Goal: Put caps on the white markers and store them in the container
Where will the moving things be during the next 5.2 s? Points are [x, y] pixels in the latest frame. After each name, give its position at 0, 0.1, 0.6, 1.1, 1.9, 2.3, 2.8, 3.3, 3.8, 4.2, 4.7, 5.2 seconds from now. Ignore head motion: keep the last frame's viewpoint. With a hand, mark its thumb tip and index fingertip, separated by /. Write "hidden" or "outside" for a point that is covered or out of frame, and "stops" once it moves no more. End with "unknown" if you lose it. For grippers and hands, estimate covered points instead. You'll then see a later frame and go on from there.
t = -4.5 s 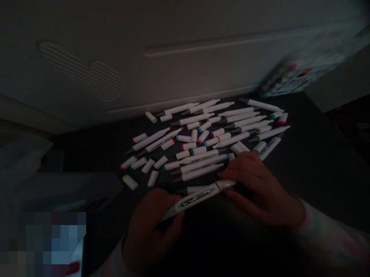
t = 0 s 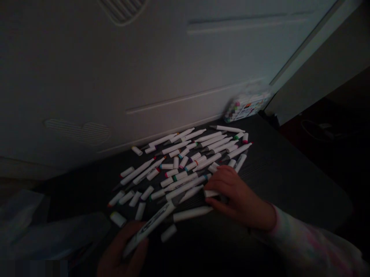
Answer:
white dual-tip marker: [155, 221] [156, 220] [171, 220] [183, 238] [191, 218] [216, 197] [182, 253] [179, 233] [175, 241] stops
white dual-tip marker: [213, 141] [213, 141] [213, 141] [213, 141] [213, 141] [213, 141] [213, 141] [213, 141] [213, 141] [221, 143] [244, 150] [203, 223]
white marker cap with dark green end: [131, 246] [132, 246] [149, 245] [169, 256] [132, 232] [129, 231] [121, 235] [128, 237] [148, 259] [143, 252] [141, 254] [133, 242]
white marker cap with dark green end: [212, 193] [209, 196] [204, 198] [204, 200] [204, 200] [204, 200] [204, 200] [204, 200] [204, 200] [204, 200] [204, 200] hidden
left hand: [146, 235]/[144, 227] [146, 234]/[145, 226] [160, 238]/[159, 227] [176, 251]/[176, 248] [142, 226]/[138, 219] [139, 227]/[135, 217] [130, 229]/[127, 220] [134, 234]/[133, 224] [154, 252]/[153, 245] [149, 250]/[147, 242] [148, 246]/[143, 235] [141, 236]/[133, 236]
right hand: [209, 201]/[204, 193] [206, 203]/[201, 195] [210, 208]/[207, 201] [204, 217]/[194, 214] [213, 209]/[202, 203] [230, 200]/[220, 188] [205, 245]/[196, 236] [198, 230]/[193, 216] [212, 149]/[209, 147] [203, 146]/[204, 147] [240, 132]/[226, 133] [195, 196]/[191, 202]

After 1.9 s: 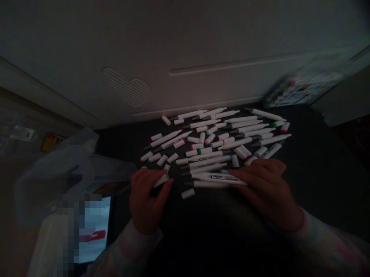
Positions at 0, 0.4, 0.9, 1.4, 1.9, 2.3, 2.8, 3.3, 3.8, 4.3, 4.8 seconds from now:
white dual-tip marker: [223, 178] [259, 162] [203, 207] [202, 192] [200, 195] stops
white dual-tip marker: [245, 123] [245, 123] [245, 123] [245, 123] [245, 123] [259, 123] [303, 123] [229, 188] [226, 205] [229, 203] [223, 200]
white marker cap with dark green end: [161, 181] [159, 180] [152, 180] [158, 183] [176, 201] [171, 196] [168, 198] [162, 188] [164, 182] stops
left hand: [168, 180]/[166, 172] [166, 179]/[164, 171] [159, 178]/[158, 171] [162, 183]/[162, 175] [181, 198]/[180, 193] [175, 196]/[175, 190] [174, 194]/[170, 185] [168, 185]/[161, 185] [169, 183]/[161, 176] stops
right hand: [237, 181]/[228, 173] [259, 176]/[253, 163] [220, 209]/[212, 201] [216, 196]/[212, 185] [244, 129]/[241, 127] [233, 126]/[232, 128] [318, 93]/[295, 95] [230, 161]/[223, 167] [218, 178]/[210, 180] [222, 181]/[213, 189] [219, 177]/[210, 183]

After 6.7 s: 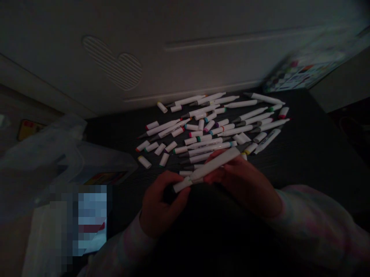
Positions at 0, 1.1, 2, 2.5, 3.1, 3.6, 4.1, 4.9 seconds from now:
white dual-tip marker: [216, 164] [215, 173] [218, 178] [226, 182] [221, 184] [175, 158] [165, 150] [179, 158]
white marker cap with dark green end: [182, 185] [185, 189] [186, 192] [194, 195] [191, 202] [158, 184] [152, 179] [159, 181]
left hand: [183, 189]/[184, 180] [189, 192]/[190, 186] [189, 195]/[194, 192] [194, 199]/[198, 196] [199, 201]/[200, 197] [169, 180]/[169, 171] [160, 174]/[159, 166] [170, 176]/[169, 169]
right hand: [221, 164]/[214, 158] [218, 167]/[214, 169] [220, 176]/[218, 173] [228, 183]/[225, 178] [222, 186]/[218, 180] [242, 153]/[236, 141] [246, 143]/[247, 137] [234, 153]/[235, 155]

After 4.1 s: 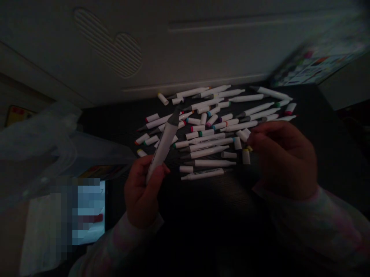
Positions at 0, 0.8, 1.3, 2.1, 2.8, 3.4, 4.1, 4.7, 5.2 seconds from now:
white dual-tip marker: [165, 144] [179, 152] [186, 154] [193, 160] [201, 167] [204, 170] stops
white marker cap with dark green end: [151, 173] [159, 175] [163, 176] [167, 178] [175, 181] [176, 184] stops
white marker cap with dark green end: [229, 155] [229, 155] [228, 155] [236, 143] [245, 145] [235, 156] stops
left hand: [160, 168]/[159, 160] [170, 170]/[169, 163] [173, 173]/[173, 164] [178, 176]/[178, 166] [183, 181]/[185, 171] [187, 184]/[189, 175] stops
right hand: [252, 139]/[253, 132] [238, 149]/[238, 152] [233, 158]/[228, 154] [238, 151]/[236, 145] [244, 152]/[241, 141] [238, 163]/[229, 152] [239, 163]/[235, 153] stops

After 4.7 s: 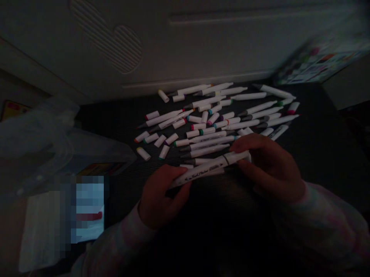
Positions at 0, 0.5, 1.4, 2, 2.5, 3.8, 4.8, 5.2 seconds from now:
white dual-tip marker: [204, 170] [204, 170] [213, 183] [213, 195] [217, 196] [210, 187] [211, 186] [207, 182]
white marker cap with dark green end: [176, 182] [176, 183] [188, 190] [187, 201] hidden [175, 197] [173, 195] [169, 192]
white marker cap with dark green end: [238, 157] [238, 157] [248, 174] [245, 189] [247, 189] [243, 178] [243, 178] [247, 172]
left hand: [186, 182]/[188, 173] [186, 183]/[189, 173] [193, 192]/[197, 182] [209, 204]/[197, 193] [209, 204]/[198, 196] [183, 197]/[190, 177] [179, 197]/[186, 179] [176, 193]/[181, 175]
right hand: [241, 164]/[238, 154] [241, 164]/[237, 154] [268, 144]/[246, 143] [239, 155]/[223, 164] [244, 157]/[225, 166] [229, 176]/[224, 178] [250, 171]/[230, 168] [232, 186]/[228, 168]

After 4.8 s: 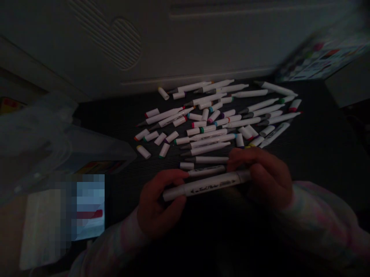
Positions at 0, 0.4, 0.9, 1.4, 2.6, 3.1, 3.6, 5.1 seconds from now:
white dual-tip marker: [212, 184] [207, 179] [207, 180] [205, 178] hidden hidden [48, 155] [70, 163]
white marker cap with dark green end: [173, 193] [169, 189] [169, 189] [169, 188] hidden hidden outside [34, 164]
white marker cap with dark green end: [245, 175] [249, 170] [248, 170] [246, 167] hidden hidden hidden hidden
left hand: [180, 195]/[187, 177] [177, 191]/[181, 173] [177, 191]/[180, 172] [176, 189]/[177, 176] unknown
right hand: [251, 169]/[231, 166] [233, 183]/[229, 166] [229, 181]/[231, 170] [229, 178]/[232, 164] [229, 180]/[224, 170] [226, 182]/[222, 172] [224, 179]/[219, 170] [223, 180]/[217, 171]

